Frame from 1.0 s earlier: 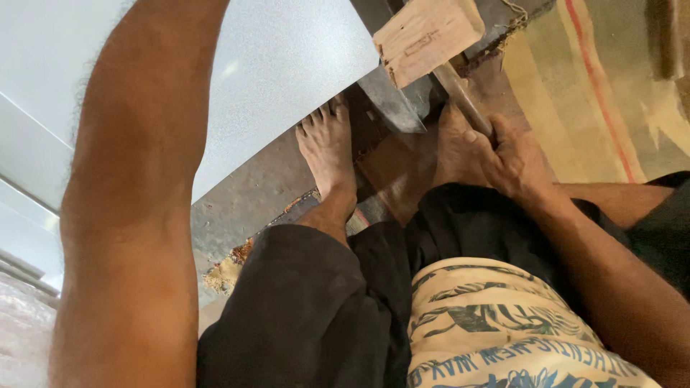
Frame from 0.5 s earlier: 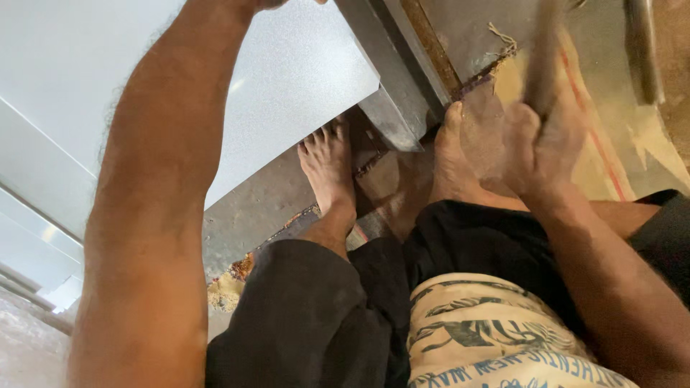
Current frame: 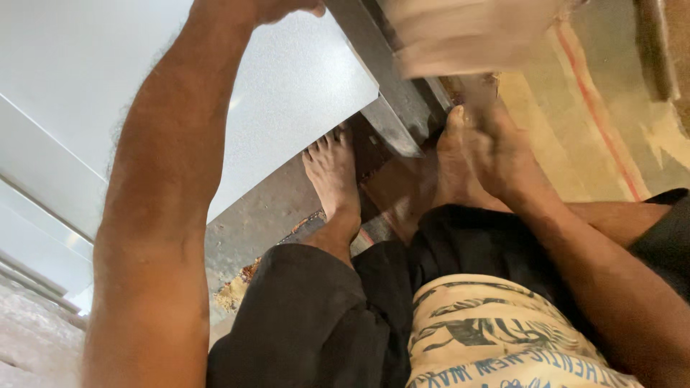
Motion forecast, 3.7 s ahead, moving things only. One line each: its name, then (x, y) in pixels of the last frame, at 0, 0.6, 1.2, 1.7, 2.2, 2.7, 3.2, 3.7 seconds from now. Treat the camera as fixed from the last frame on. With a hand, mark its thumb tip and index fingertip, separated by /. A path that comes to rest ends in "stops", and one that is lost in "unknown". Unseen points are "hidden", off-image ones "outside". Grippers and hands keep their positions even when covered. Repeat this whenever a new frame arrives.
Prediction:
wooden mallet: (472, 59) (534, 19) outside outside outside outside outside outside
right hand: (498, 120)/(492, 121) (520, 100)/(507, 128) outside outside outside outside outside outside

